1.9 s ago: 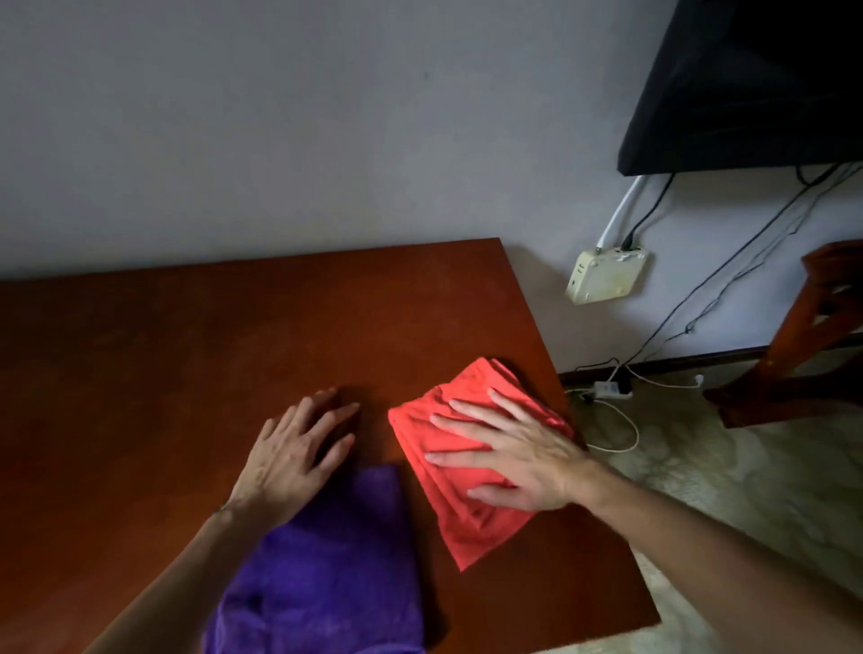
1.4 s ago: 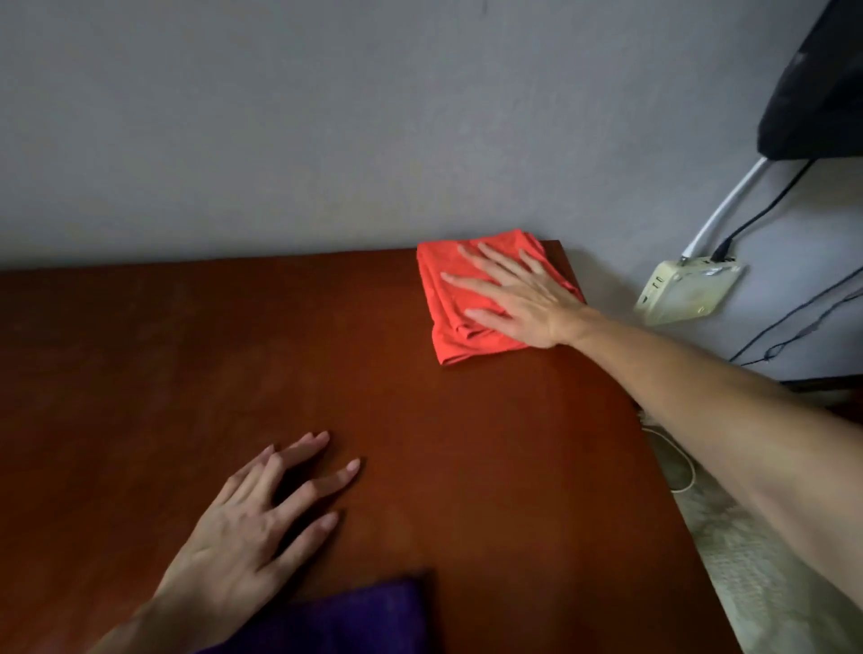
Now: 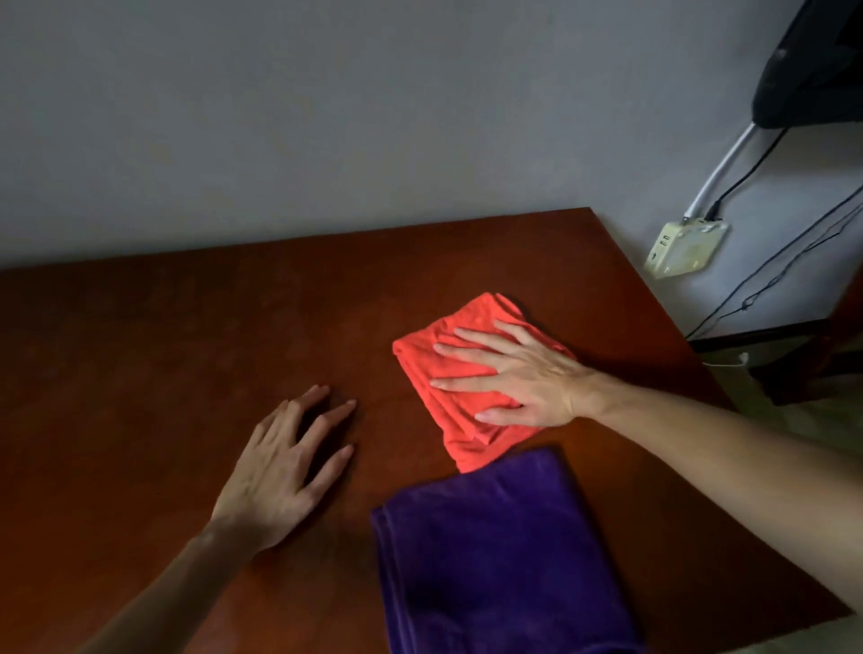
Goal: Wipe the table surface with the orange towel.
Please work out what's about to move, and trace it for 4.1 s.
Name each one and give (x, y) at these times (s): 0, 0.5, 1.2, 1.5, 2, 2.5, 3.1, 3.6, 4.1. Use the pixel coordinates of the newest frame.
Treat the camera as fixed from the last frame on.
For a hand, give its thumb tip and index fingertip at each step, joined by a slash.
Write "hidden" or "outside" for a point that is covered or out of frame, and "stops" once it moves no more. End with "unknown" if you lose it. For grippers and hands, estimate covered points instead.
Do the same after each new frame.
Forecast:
orange towel: (469, 298) (428, 265) (410, 326) (370, 415) (335, 326) (315, 265) (247, 495) outside (201, 422)
left hand: (346, 449)/(351, 401) (348, 449)/(351, 400) (330, 435)/(328, 411) (217, 481)/(224, 446) (197, 492)/(215, 442) (197, 488)/(214, 439) (99, 493)/(116, 468) outside/(34, 533) (8, 585)/(54, 519)

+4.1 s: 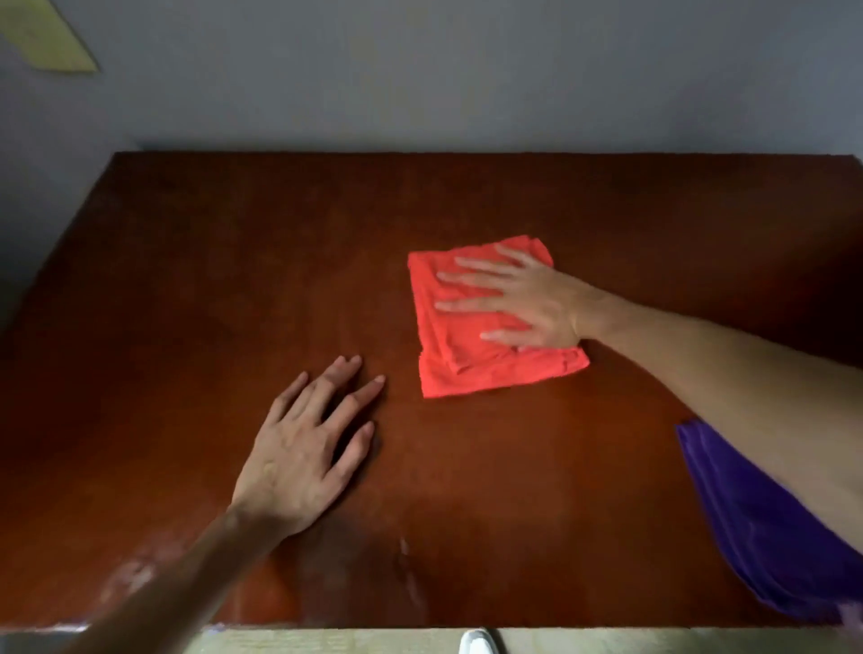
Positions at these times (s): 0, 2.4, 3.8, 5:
orange towel: (491, 317) (351, 197) (226, 476) (235, 250)
left hand: (366, 425)/(378, 379) (235, 422)/(238, 372) (100, 434)/(129, 385) (103, 427)/(131, 378)
right hand: (480, 332)/(439, 301) (337, 213)/(315, 184) (218, 522)/(170, 461) (201, 269)/(213, 222)

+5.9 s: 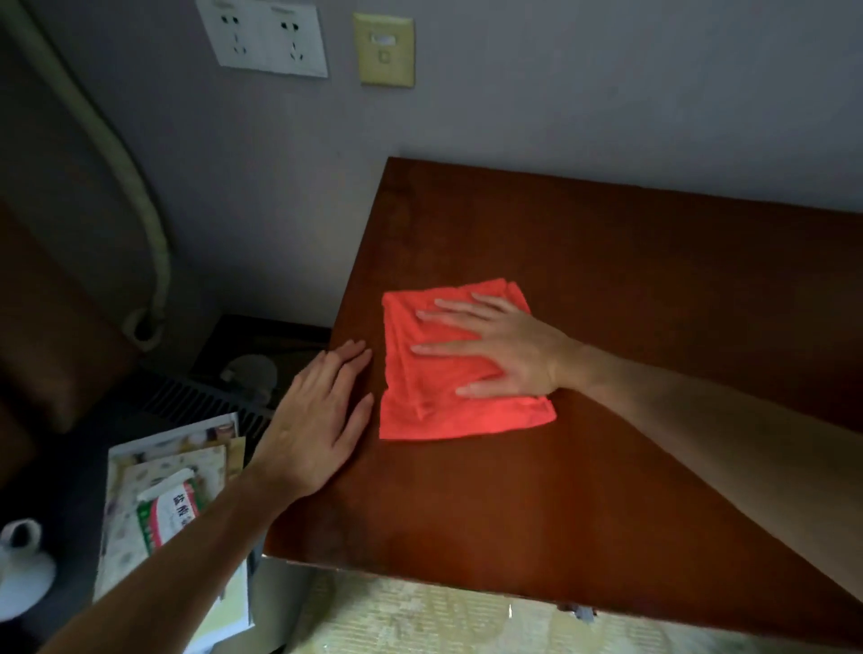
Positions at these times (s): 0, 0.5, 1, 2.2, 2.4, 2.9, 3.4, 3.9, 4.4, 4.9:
orange towel: (461, 361) (437, 203) (422, 211) (349, 464) (365, 322) (376, 422) (360, 500) (405, 301) (437, 183) (481, 298)
left hand: (372, 397)/(369, 357) (379, 393)/(374, 354) (374, 389)/(371, 356) (319, 379)/(310, 363) (289, 327)/(286, 300) (277, 503)/(299, 474) (247, 431)/(271, 415) (346, 368)/(357, 347) (381, 370)/(392, 343) (381, 373)/(386, 350)
right hand: (455, 388)/(418, 341) (426, 216)/(408, 187) (393, 228)/(399, 189) (389, 423)/(417, 402) (413, 360)/(424, 331) (347, 416)/(371, 388) (294, 580)/(285, 481) (381, 336)/(349, 296) (404, 188)/(395, 166) (430, 285)/(442, 248)

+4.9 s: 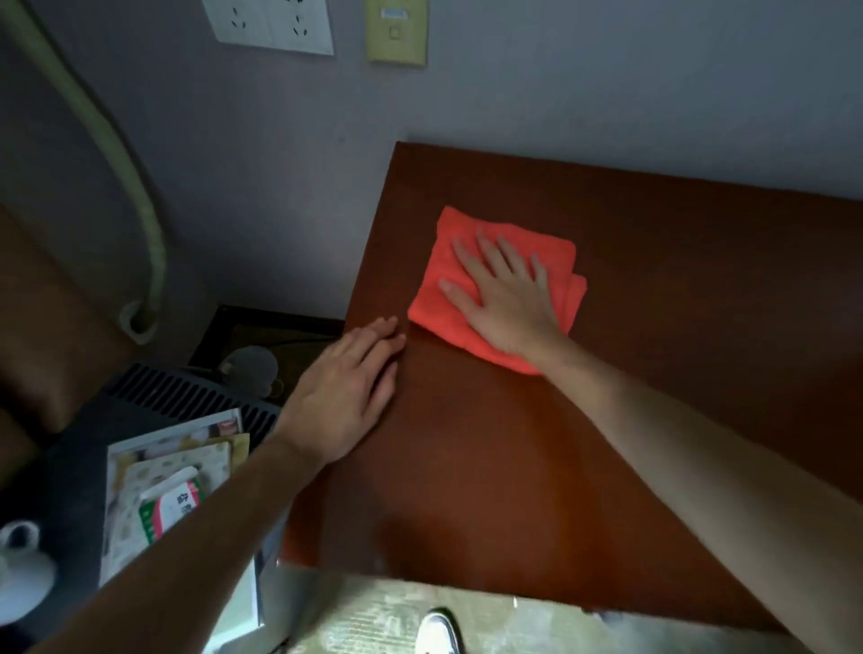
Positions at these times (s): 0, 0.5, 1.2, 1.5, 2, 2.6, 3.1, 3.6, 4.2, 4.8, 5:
orange towel: (498, 290) (541, 472) (549, 188) (565, 200) (676, 582) (649, 276) (643, 203) (792, 513) (764, 376) (742, 213) (768, 240)
left hand: (396, 369)/(400, 344) (437, 386)/(427, 359) (467, 401)/(459, 348) (471, 398)/(460, 349) (505, 434)/(488, 394) (580, 401)/(562, 356) (577, 395)/(566, 348) (590, 412)/(570, 373) (706, 425)/(680, 369) (697, 426)/(683, 367) (702, 428)/(691, 367)
right hand: (444, 276)/(456, 236) (517, 515)/(470, 459) (520, 188)/(503, 164) (528, 196)/(525, 168) (622, 629)/(603, 520) (626, 290)/(600, 253) (609, 192)/(614, 163) (734, 526)/(721, 437) (746, 394)/(704, 343) (716, 202)/(704, 175) (732, 230)/(734, 200)

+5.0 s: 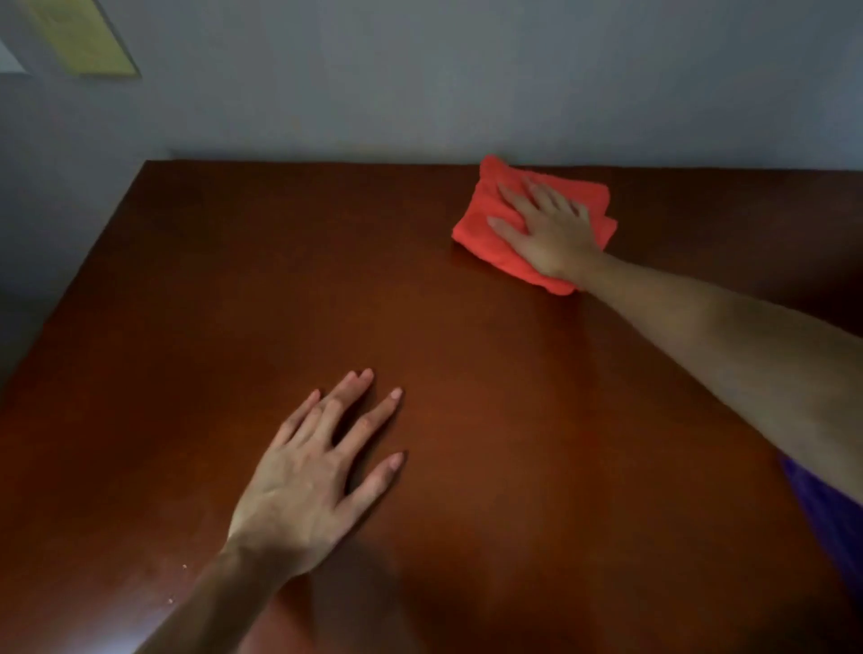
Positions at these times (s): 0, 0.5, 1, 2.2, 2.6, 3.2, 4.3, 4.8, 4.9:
orange towel: (535, 224) (680, 582) (644, 388) (777, 341) (754, 285) (754, 202) outside outside outside
left hand: (395, 457)/(395, 386) (391, 461)/(390, 403) (507, 463)/(498, 417) (568, 427)/(529, 396) (738, 370)/(702, 339) (748, 359)/(720, 314) outside/(834, 301) outside/(855, 295) outside/(852, 298)
right hand: (490, 218)/(501, 184) (627, 604)/(608, 498) (627, 424)/(581, 375) (748, 350)/(714, 294) (734, 307)/(693, 270) (737, 201)/(707, 172) outside/(845, 230) outside/(854, 168) outside

